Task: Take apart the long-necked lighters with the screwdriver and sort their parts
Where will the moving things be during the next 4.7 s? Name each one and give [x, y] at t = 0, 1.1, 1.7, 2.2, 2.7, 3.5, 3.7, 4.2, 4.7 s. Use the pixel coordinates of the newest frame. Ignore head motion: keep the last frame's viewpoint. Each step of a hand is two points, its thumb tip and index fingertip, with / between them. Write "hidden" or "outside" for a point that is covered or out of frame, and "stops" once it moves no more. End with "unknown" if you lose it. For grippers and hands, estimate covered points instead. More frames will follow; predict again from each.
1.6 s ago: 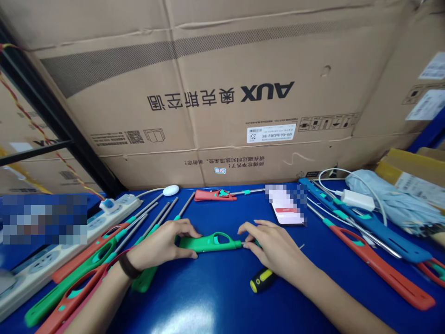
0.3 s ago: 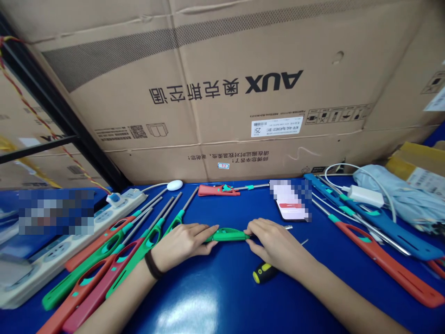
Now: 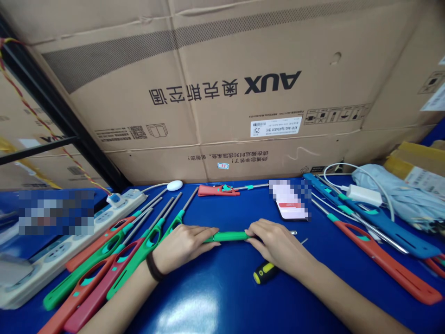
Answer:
green long-necked lighter: [232, 237] [233, 243] [238, 231] [236, 232] [237, 238] [237, 243] [236, 241] [237, 234] [240, 230]
left hand: [218, 246]/[221, 234] [221, 254]/[207, 244] [215, 232]/[212, 232] [231, 254]/[228, 235] [228, 246]/[224, 240] [241, 261]/[233, 238] [236, 259]/[227, 237] [228, 247]/[227, 234] [224, 248]/[228, 225]
right hand: [251, 239]/[249, 241] [244, 247]/[247, 243] [254, 234]/[255, 232] [256, 229]/[251, 234] [248, 242]/[244, 234] [249, 239]/[237, 230] [248, 245]/[244, 231] [257, 239]/[253, 233] [263, 233]/[262, 230]

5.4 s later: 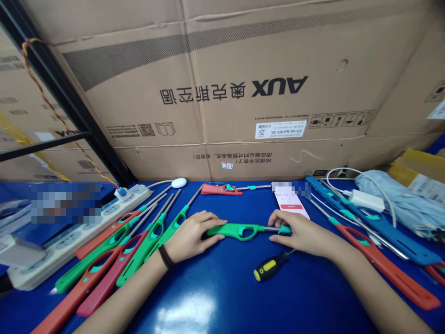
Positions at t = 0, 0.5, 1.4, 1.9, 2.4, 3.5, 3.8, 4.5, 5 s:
green long-necked lighter: [243, 232] [241, 234] [235, 240] [235, 244] [234, 244] [250, 239] stops
left hand: [223, 236]/[230, 224] [219, 238]/[225, 228] [234, 258]/[229, 236] [234, 262]/[230, 239] [232, 261]/[228, 240] [183, 233]/[179, 233] [183, 231]/[182, 233] [205, 233]/[205, 236] [213, 233]/[217, 236]
right hand: [272, 237]/[271, 228] [281, 237]/[276, 229] [256, 239]/[255, 237] [254, 242]/[251, 239] [252, 242]/[250, 239] [268, 237]/[270, 236] [270, 234]/[272, 235] [264, 287]/[262, 265] [263, 283]/[262, 264]

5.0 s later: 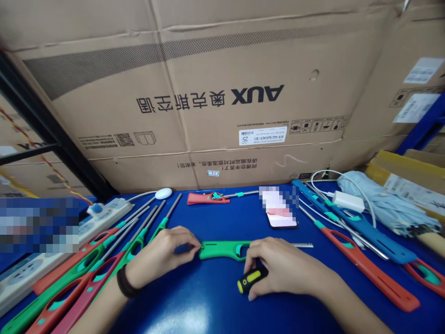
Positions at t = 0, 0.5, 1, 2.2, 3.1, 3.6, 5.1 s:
green long-necked lighter: [236, 250] [237, 249] [237, 249] [269, 295] [269, 292] [274, 294] [260, 290]
black and yellow screwdriver: [253, 278] [252, 276] [252, 276] [238, 237] [235, 244] [242, 238] [219, 244]
left hand: [197, 249]/[201, 252] [201, 251]/[205, 253] [202, 248]/[206, 252] [232, 301]/[242, 273] [233, 302]/[240, 272] [233, 304]/[241, 273] [233, 301]/[239, 277]
right hand: [249, 302]/[249, 279] [248, 303]/[249, 278] [248, 301]/[249, 277] [244, 236]/[240, 221] [235, 245]/[238, 231] [246, 237]/[244, 223] [215, 244]/[222, 228]

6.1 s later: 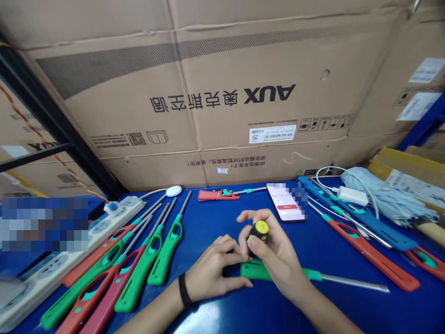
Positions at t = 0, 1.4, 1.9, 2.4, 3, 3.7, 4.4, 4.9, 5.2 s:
green long-necked lighter: [273, 274] [276, 272] [291, 271] [290, 263] [288, 263] [293, 270] stops
black and yellow screwdriver: [257, 238] [265, 228] [238, 239] [244, 248] [237, 245] [243, 239] [239, 241] [244, 241] [249, 235]
left hand: [254, 289]/[254, 264] [253, 289]/[255, 257] [252, 284]/[252, 262] [248, 276]/[243, 264] [248, 278]/[248, 261] [250, 287]/[249, 267] [250, 285]/[240, 273] [251, 284]/[248, 266] [251, 286]/[251, 265]
right hand: [251, 238]/[252, 229] [277, 209]/[256, 216] [237, 244]/[234, 233] [239, 254]/[237, 237] [245, 238]/[230, 240] [254, 223]/[225, 233] [246, 232]/[228, 237] [250, 234]/[233, 236] [240, 240]/[244, 226]

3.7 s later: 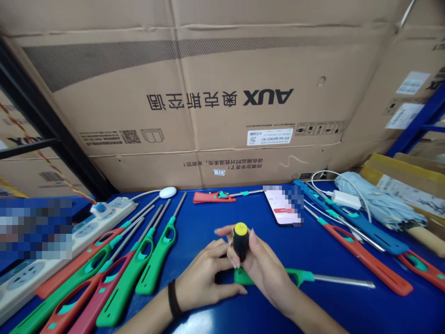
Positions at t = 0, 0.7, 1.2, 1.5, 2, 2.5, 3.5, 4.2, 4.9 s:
green long-necked lighter: [291, 276] [289, 275] [288, 276] [290, 276] [273, 286] [278, 293] [199, 278] [126, 247] [126, 247]
black and yellow screwdriver: [241, 243] [236, 245] [242, 245] [247, 239] [240, 249] [251, 245] [310, 222] [297, 226] [297, 225]
red long-necked lighter: [220, 197] [220, 197] [220, 197] [220, 197] [220, 197] [220, 197] [220, 197] [220, 197] [229, 218]
left hand: [247, 294]/[245, 273] [247, 292]/[236, 280] [248, 292]/[244, 272] [247, 293]/[248, 270] [247, 292]/[247, 271] [247, 290]/[244, 269] [190, 301]/[190, 287] [203, 231]/[201, 219] [232, 221]/[232, 213]
right hand: [253, 227]/[222, 237] [245, 236]/[225, 241] [248, 238]/[230, 240] [238, 245]/[242, 229] [245, 250]/[232, 239] [236, 253]/[259, 242] [295, 219]/[295, 209] [285, 224]/[284, 215] [286, 224]/[284, 216]

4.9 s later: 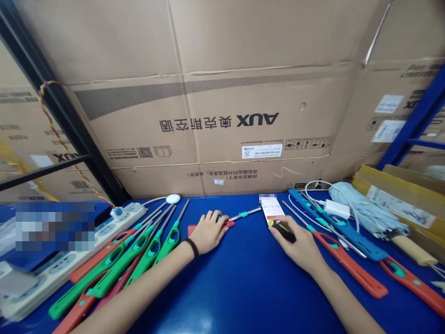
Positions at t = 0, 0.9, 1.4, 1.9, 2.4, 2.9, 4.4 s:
black and yellow screwdriver: [283, 230] [242, 244] [244, 234] [237, 241] [235, 252] [240, 242] [236, 243]
red long-necked lighter: [226, 224] [218, 239] [217, 239] [217, 256] [212, 255] stops
small teal lighter trigger: hidden [219, 235] [222, 233] [225, 245] [221, 247] [228, 236] [229, 225]
left hand: [228, 226]/[230, 219] [219, 252]/[218, 223] [210, 236]/[213, 224] [210, 233]/[210, 233] [214, 246]/[212, 247] [214, 243]/[219, 239] [212, 260]/[203, 257]
right hand: [273, 229]/[273, 222] [242, 245]/[231, 239] [235, 229]/[234, 224] [234, 242]/[229, 241] [230, 252]/[221, 244] [232, 240]/[229, 236] [230, 244]/[229, 244]

